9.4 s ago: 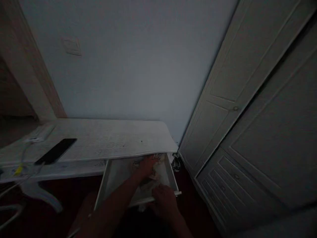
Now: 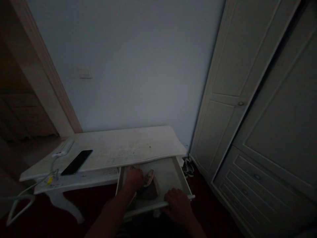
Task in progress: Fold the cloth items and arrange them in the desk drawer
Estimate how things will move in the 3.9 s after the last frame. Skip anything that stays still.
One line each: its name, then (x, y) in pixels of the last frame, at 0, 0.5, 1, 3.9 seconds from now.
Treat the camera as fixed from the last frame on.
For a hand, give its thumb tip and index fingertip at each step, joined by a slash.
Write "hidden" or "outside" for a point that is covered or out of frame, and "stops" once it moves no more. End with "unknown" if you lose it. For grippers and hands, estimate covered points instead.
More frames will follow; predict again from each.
beige patterned cloth: (146, 184) (160, 181) (168, 177) hidden
left hand: (144, 176)/(140, 177) (168, 182)/(166, 172) (171, 186)/(168, 164) unknown

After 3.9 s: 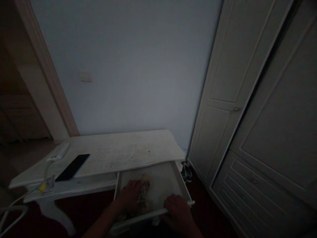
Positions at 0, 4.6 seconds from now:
right hand: (159, 217)/(165, 209) (158, 197)/(157, 174)

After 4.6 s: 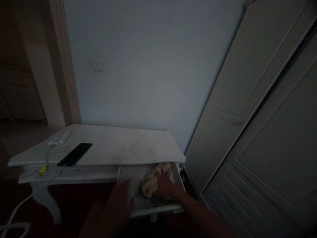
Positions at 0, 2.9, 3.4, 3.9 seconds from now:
beige patterned cloth: (155, 180) (130, 183) (146, 181) (161, 180)
left hand: (128, 197)/(132, 181) (127, 199)/(131, 194) (126, 202)/(131, 200) (127, 198)/(129, 201)
right hand: (154, 197)/(156, 173) (123, 193)/(123, 179) unknown

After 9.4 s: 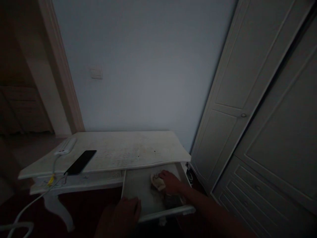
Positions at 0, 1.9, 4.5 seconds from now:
beige patterned cloth: (162, 186) (137, 188) hidden
right hand: (162, 193)/(157, 178) (130, 197)/(127, 183) unknown

